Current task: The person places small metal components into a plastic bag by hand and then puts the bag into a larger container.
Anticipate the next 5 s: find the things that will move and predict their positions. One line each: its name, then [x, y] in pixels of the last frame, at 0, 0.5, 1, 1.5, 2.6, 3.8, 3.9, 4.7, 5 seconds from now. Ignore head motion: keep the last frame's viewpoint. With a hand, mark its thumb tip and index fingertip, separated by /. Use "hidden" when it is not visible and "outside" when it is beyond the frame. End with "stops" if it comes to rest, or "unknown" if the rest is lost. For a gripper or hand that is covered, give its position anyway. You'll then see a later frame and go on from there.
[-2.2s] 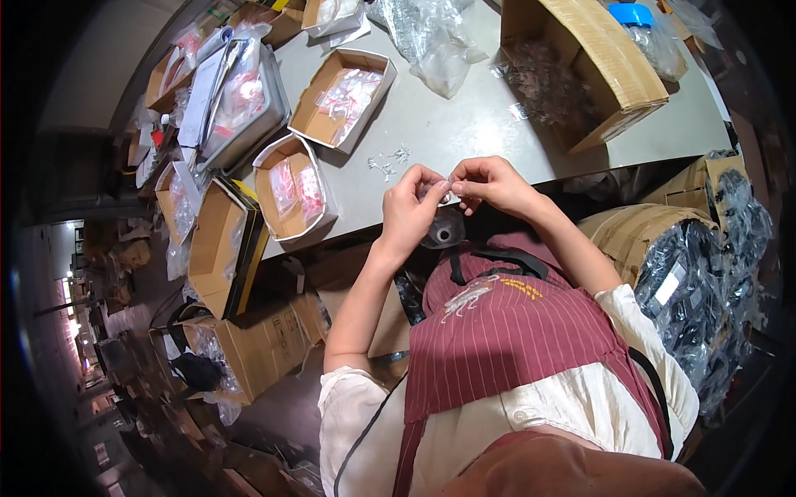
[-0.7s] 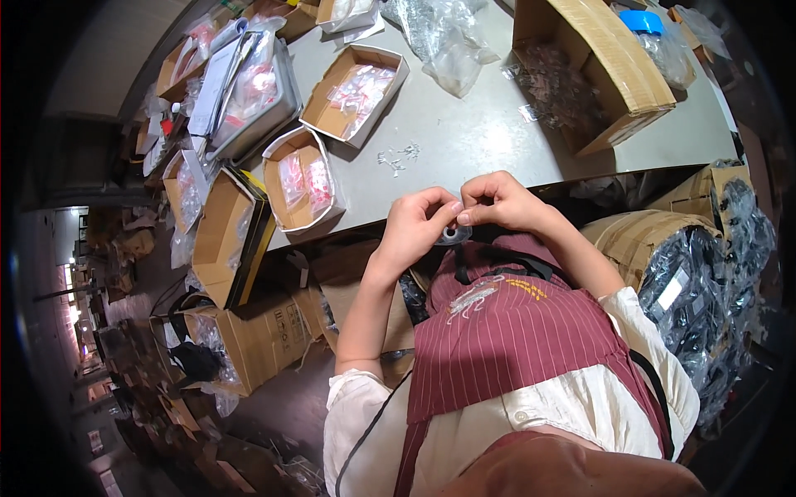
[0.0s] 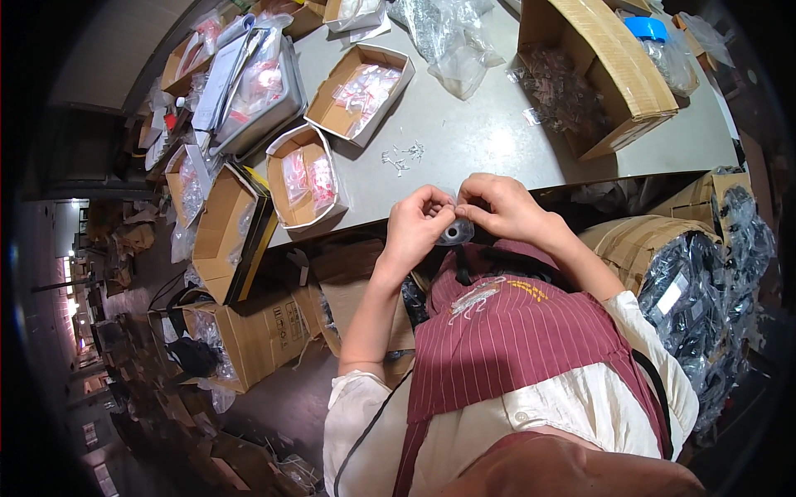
left hand: [449, 209]/[448, 208] [446, 195]/[448, 191] [447, 199]/[448, 193] [445, 193]/[449, 188] [451, 196]/[455, 191] [449, 195]/[448, 192] [453, 198]/[452, 197] [461, 218]/[456, 222] [460, 207]/[450, 190]
right hand: [462, 217]/[466, 207] [466, 197]/[463, 189] [464, 198]/[461, 190] [465, 194]/[462, 185] [466, 192]/[460, 188] [462, 201]/[455, 186] [459, 207]/[452, 191] [467, 221]/[469, 217] [471, 190]/[477, 185]

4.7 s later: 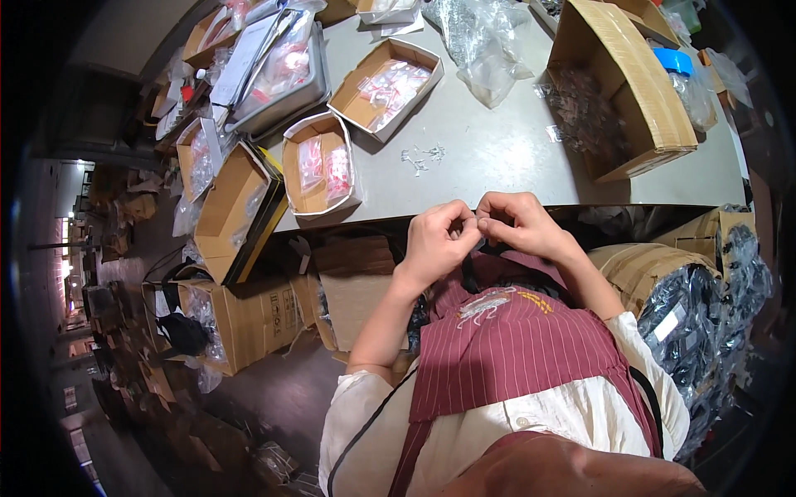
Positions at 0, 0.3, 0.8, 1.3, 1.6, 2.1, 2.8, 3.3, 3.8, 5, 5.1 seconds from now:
small clear zip bag: [476, 220] [476, 202] [463, 214] [476, 220] [473, 210] [461, 192] [426, 209] hidden hidden hidden hidden
left hand: [476, 225]/[470, 229] [477, 214]/[470, 197] [479, 222]/[466, 199] [469, 213]/[475, 219] [465, 207]/[472, 216] [462, 205]/[445, 186] [435, 219]/[421, 223] [455, 251]/[442, 260] [484, 235]/[477, 238] [489, 228]/[479, 224] [487, 228]/[478, 223]
right hand: [482, 228]/[484, 225] [489, 199]/[495, 194] [489, 216]/[480, 205] [478, 221]/[481, 211] [477, 218]/[479, 212] [483, 201]/[480, 195] [443, 202]/[432, 193] [425, 161]/[434, 123] [439, 201]/[436, 156] [474, 182]/[464, 170] [470, 182]/[461, 173]

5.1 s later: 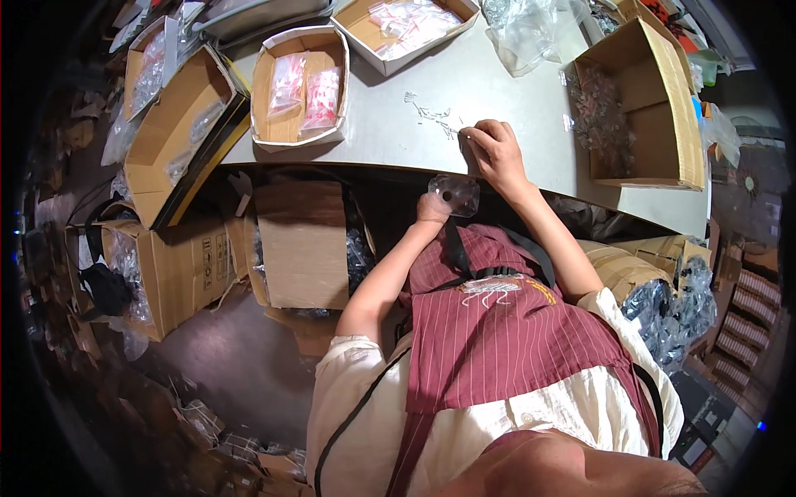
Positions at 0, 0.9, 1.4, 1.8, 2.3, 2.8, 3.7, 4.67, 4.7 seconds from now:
right hand: [473, 144]/[467, 132] [475, 152]/[465, 143] [488, 138]/[471, 117] [486, 152]/[474, 134] [472, 170]/[458, 162] [495, 164]/[490, 157] [464, 135]/[458, 117] [465, 137]/[454, 127] [465, 138]/[454, 129]

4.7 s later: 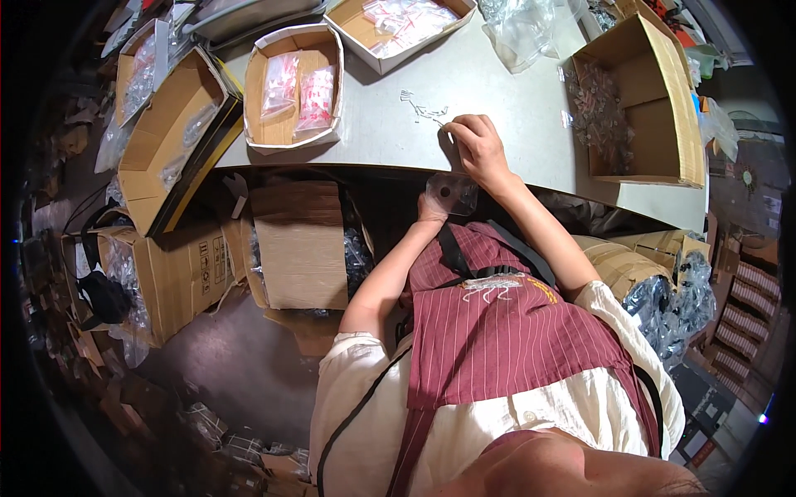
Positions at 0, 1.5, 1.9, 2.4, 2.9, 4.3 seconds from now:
right hand: [460, 136]/[448, 127] [491, 141]/[476, 120] [473, 157]/[457, 142] [484, 153]/[472, 148] [457, 114]/[450, 105] [469, 143]/[458, 133]

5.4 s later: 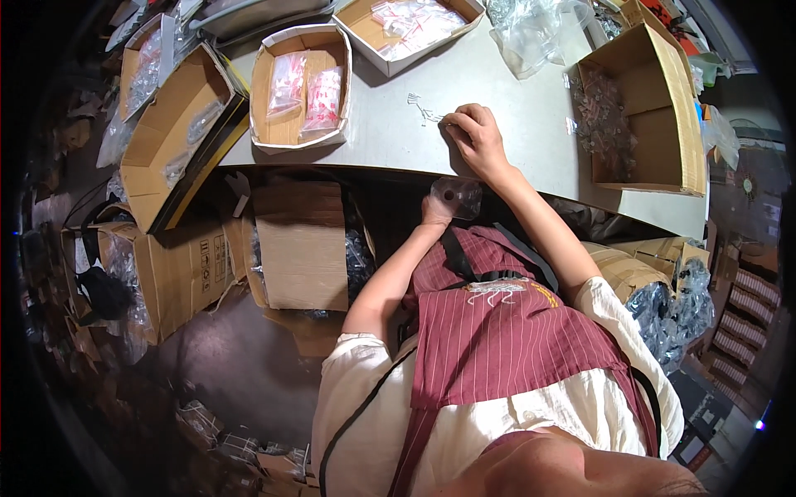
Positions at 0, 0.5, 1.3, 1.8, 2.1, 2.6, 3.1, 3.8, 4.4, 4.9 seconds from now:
small clear zip bag: hidden hidden hidden [411, 225] [426, 218] [496, 205] [507, 165] [506, 183] [595, 122] hidden
large clear plastic bag of screws: [530, 25] [530, 25] [530, 25] [530, 25] [530, 25] [530, 25] [530, 25] [530, 25] [530, 25] [522, 11]
left hand: [462, 190]/[455, 185] [464, 191]/[453, 182] [464, 190]/[458, 188] [426, 215]/[416, 226] [464, 217]/[440, 213] [519, 238]/[518, 166] [512, 181]/[505, 160] [502, 177]/[496, 177] [558, 153]/[546, 128] unknown
right hand: [451, 129]/[448, 119] [465, 139]/[465, 133] [474, 179]/[471, 177] [479, 177]/[475, 174] [484, 173]/[477, 170] [506, 212]/[508, 192] [528, 173]/[530, 164] [516, 184]/[516, 180] [609, 136]/[596, 135] [542, 56]/[566, 52]

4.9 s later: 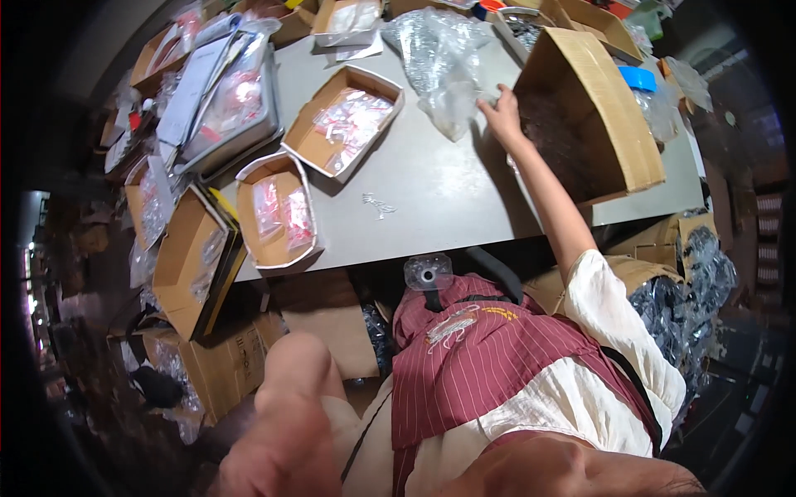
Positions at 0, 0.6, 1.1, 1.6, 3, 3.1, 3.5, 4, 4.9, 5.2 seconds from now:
large clear plastic bag of screws: [440, 65] [445, 46] [434, 50] [450, 46] [447, 54] [441, 56] [451, 56] [448, 65] stops
handful of silver screws: hidden hidden hidden hidden hidden hidden [482, 91] [445, 150] [404, 179] [411, 175]
right hand: [475, 99]/[498, 84] [511, 45]/[510, 24] [434, 73]/[434, 71] [433, 31]/[427, 30] [424, 50]/[423, 51] [432, 38]/[432, 44] [477, 63]/[482, 75] [440, 130]/[442, 149] [415, 157]/[410, 150] [437, 144]/[430, 138]

